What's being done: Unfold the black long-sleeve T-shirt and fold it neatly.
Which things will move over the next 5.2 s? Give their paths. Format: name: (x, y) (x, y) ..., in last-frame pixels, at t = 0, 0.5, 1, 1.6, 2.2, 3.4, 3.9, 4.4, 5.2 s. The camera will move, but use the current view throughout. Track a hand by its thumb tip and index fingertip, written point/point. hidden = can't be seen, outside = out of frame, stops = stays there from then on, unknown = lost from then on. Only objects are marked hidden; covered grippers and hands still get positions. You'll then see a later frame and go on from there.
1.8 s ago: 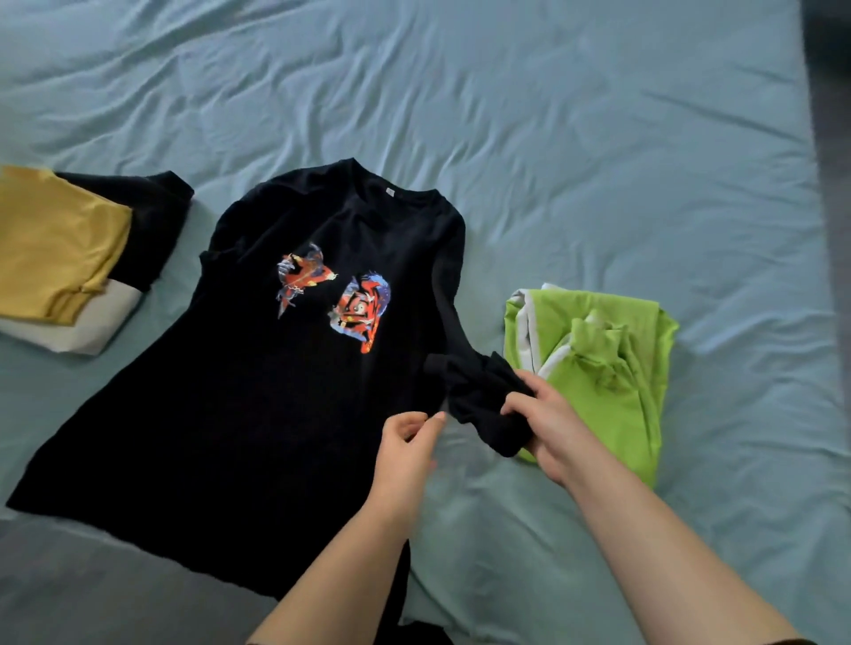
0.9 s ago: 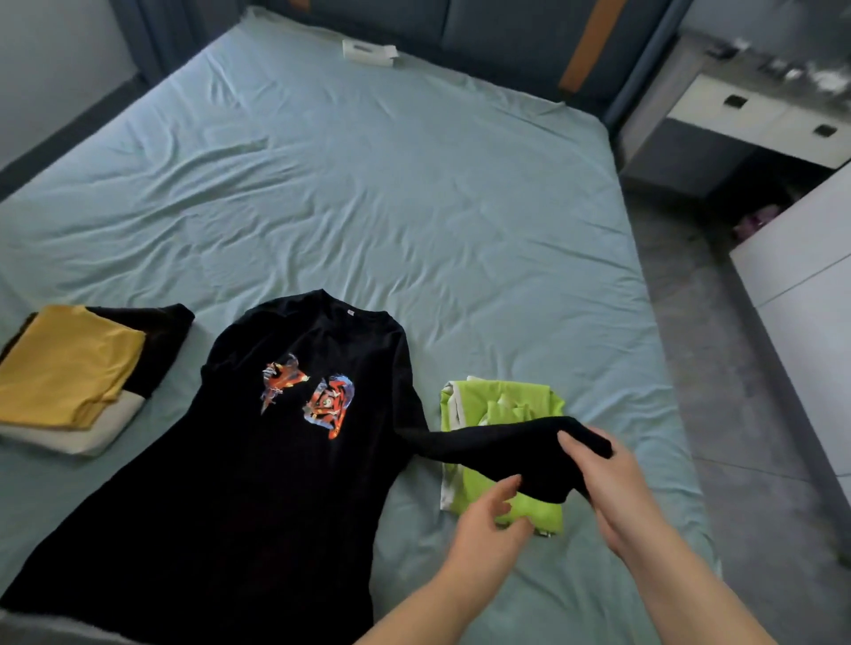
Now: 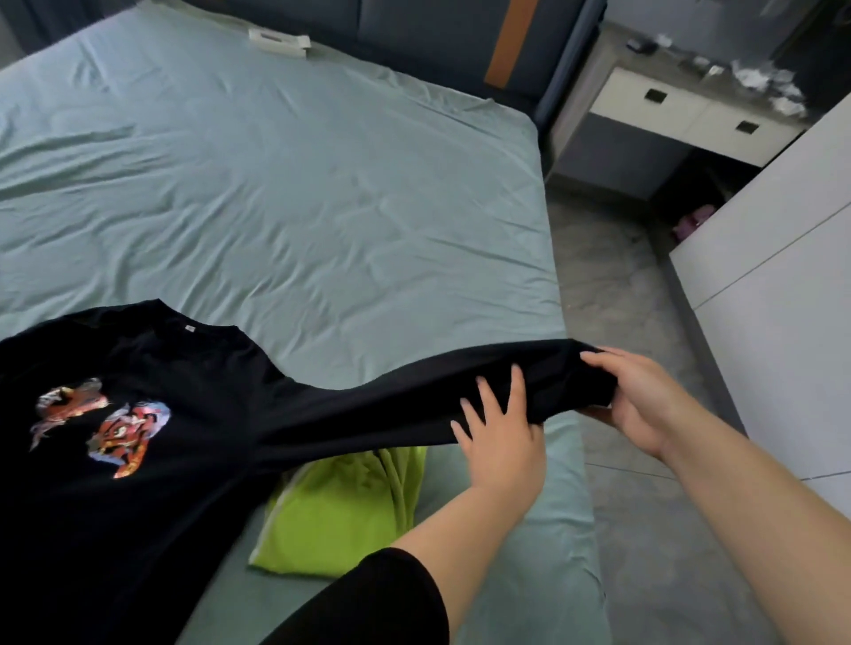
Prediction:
black long-sleeve T-shirt: (113, 485) (247, 466) (156, 486) (91, 487) (133, 488) (183, 487) (173, 487) (119, 485) (119, 485)
left hand: (531, 420)/(514, 365) (569, 479)/(551, 442) (446, 442)/(450, 440) (92, 415)/(102, 398) (36, 387)/(45, 384) (318, 375)/(310, 375) (288, 390)/(302, 379) (249, 523)/(258, 447) outside
right hand: (579, 358)/(564, 351) (591, 444)/(582, 442) (479, 484)/(443, 506) (282, 458)/(275, 460) (248, 499)/(257, 502) (271, 484)/(271, 476) (284, 493)/(257, 504) (262, 471)/(288, 435) (2, 518)/(93, 444)

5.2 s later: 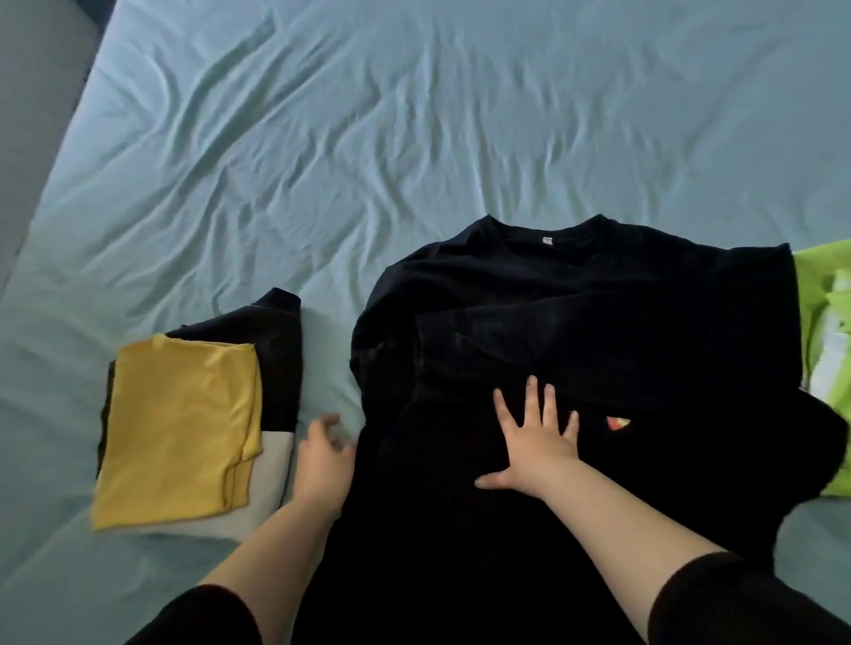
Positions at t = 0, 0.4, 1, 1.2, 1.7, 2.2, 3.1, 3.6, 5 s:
black long-sleeve T-shirt: (572, 439) (574, 440) (545, 456) (532, 469) (455, 513) (291, 517) (256, 450) outside (486, 450)
left hand: (351, 434)/(334, 416) (425, 401)/(427, 419) (297, 371)/(305, 359) (244, 332)/(263, 338) (120, 332)/(159, 352) outside outside outside (320, 399)/(264, 327)
right hand: (475, 483)/(500, 388) (477, 482)/(498, 387) (493, 461)/(519, 389) (420, 437)/(423, 399) (184, 353)/(194, 339) outside outside outside (355, 304)/(346, 298)

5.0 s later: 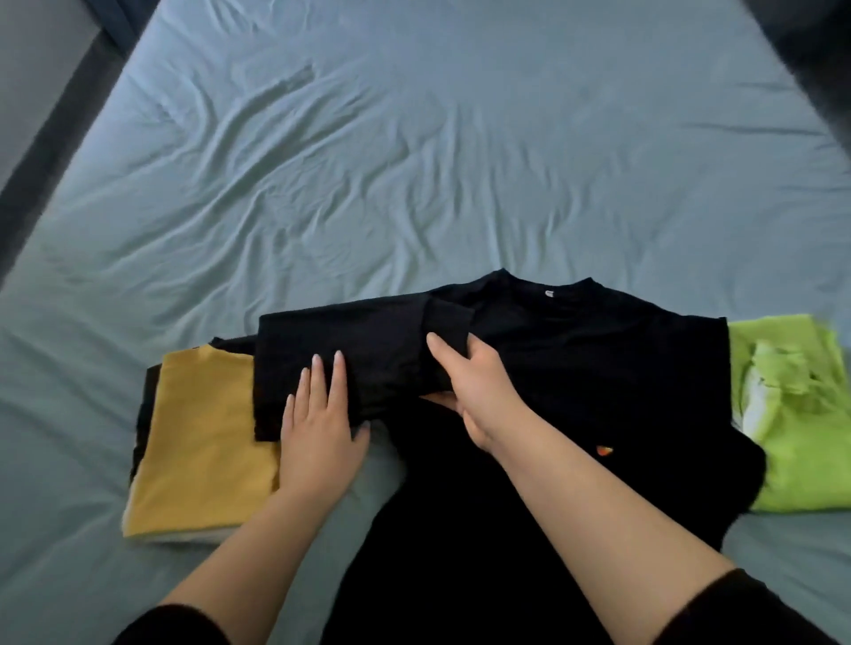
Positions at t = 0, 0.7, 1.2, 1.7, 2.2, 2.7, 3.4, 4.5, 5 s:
black long-sleeve T-shirt: (539, 459) (547, 448) (559, 451) (543, 450) (506, 443) (542, 446) (510, 428) (468, 418) (468, 418)
left hand: (369, 416)/(330, 348) (502, 413)/(515, 361) (544, 425)/(527, 381) (470, 428)/(446, 383) (422, 415)/(405, 421) (405, 384)/(396, 400) (451, 311)/(441, 306) (455, 370)/(421, 321) (492, 620)/(435, 530)
right hand: (429, 336)/(422, 330) (658, 374)/(654, 373) (680, 398)/(711, 370) (555, 392)/(579, 368) (392, 315)/(412, 313) (460, 314)/(465, 299) (606, 335)/(623, 340) (500, 351)/(516, 318) (561, 609)/(562, 549)

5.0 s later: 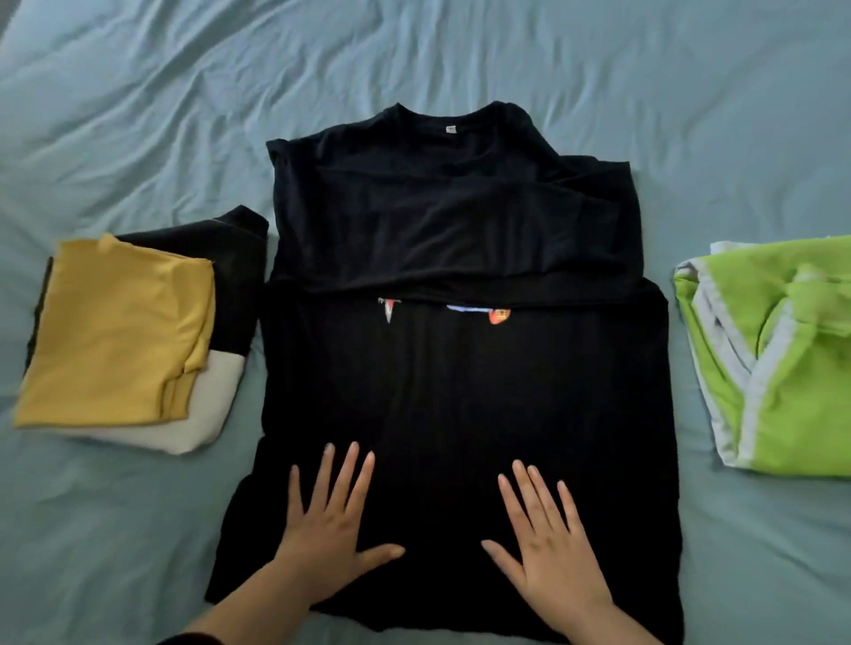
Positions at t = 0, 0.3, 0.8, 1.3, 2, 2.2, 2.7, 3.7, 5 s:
black long-sleeve T-shirt: (459, 359) (459, 359) (446, 345) (445, 339) (447, 340) (447, 317) (445, 326) (433, 288) (446, 247)
left hand: (405, 546)/(362, 451) (300, 503)/(244, 458) (196, 571)/(201, 580) (250, 588)/(279, 587) (237, 539)/(244, 549) (253, 402)/(272, 396) (373, 370)/(359, 326) (338, 158)/(331, 161) (350, 306)/(342, 272)
right hand: (488, 545)/(507, 485) (597, 536)/(643, 484) (685, 598)/(681, 603) (614, 595)/(594, 591) (686, 545)/(674, 547) (642, 393)/(627, 396) (541, 382)/(553, 338) (567, 164)/(567, 171) (562, 338)/(564, 319)

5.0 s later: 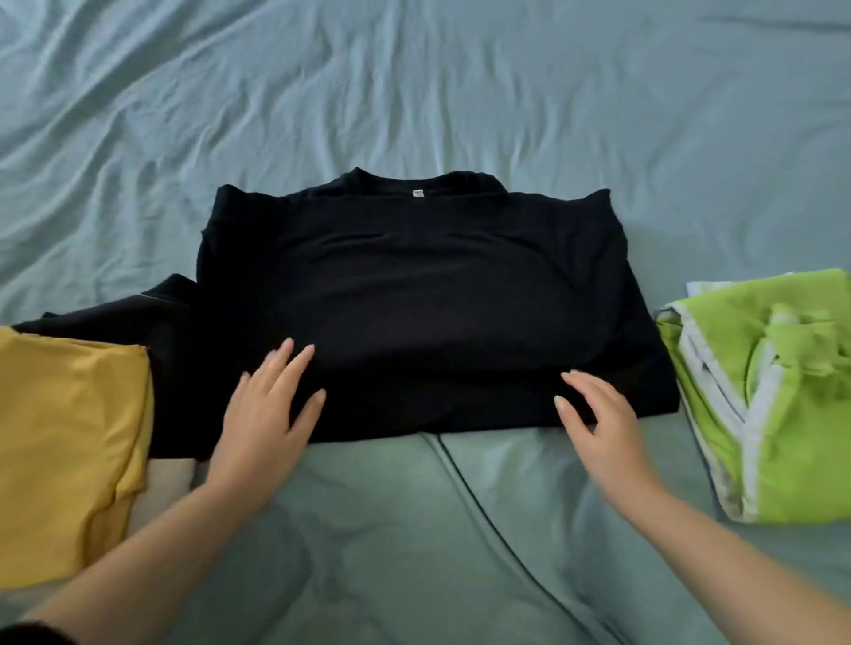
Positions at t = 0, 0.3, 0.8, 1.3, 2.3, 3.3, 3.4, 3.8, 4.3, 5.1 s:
black long-sleeve T-shirt: (425, 313) (432, 317) (462, 430) (472, 487) (472, 487) (463, 484) (470, 493) (428, 494) (344, 502) (343, 493)
left hand: (322, 391)/(308, 348) (296, 416)/(314, 422) (315, 553)/(319, 546) (476, 570)/(473, 554) (382, 419)/(353, 364) (649, 447)/(606, 415) (671, 421)/(644, 430) (531, 386)/(526, 378) (258, 392)/(265, 389) (320, 611)/(296, 494)
right hand: (557, 401)/(555, 378) (584, 391)/(567, 397) (645, 524)/(641, 526) (530, 589)/(519, 554) (568, 377)/(591, 332) (673, 531)/(686, 519) (635, 546)/(641, 505) (482, 582)/(494, 511) (199, 615)/(223, 524) (375, 576)/(398, 490)

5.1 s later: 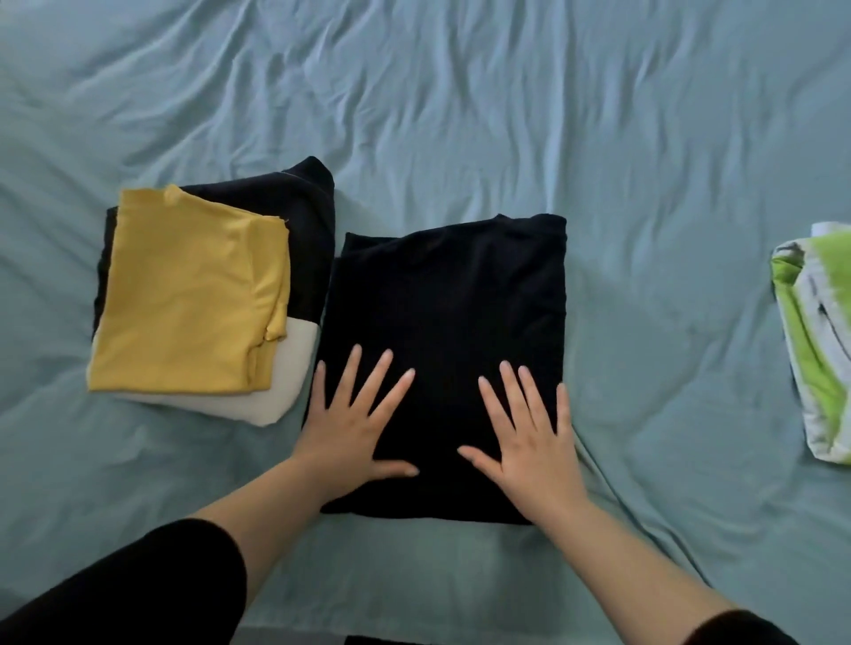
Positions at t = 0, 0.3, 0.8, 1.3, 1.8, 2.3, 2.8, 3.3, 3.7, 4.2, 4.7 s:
black long-sleeve T-shirt: (449, 370) (449, 370) (456, 397) outside outside outside outside outside outside outside hidden
left hand: (419, 464)/(402, 369) (416, 436)/(332, 359) (396, 387)/(387, 385) (569, 514)/(537, 476) outside outside outside outside outside/(827, 332) outside unknown
right hand: (467, 446)/(490, 381) (500, 465)/(554, 395) (532, 404)/(538, 393) outside outside outside outside outside outside outside unknown

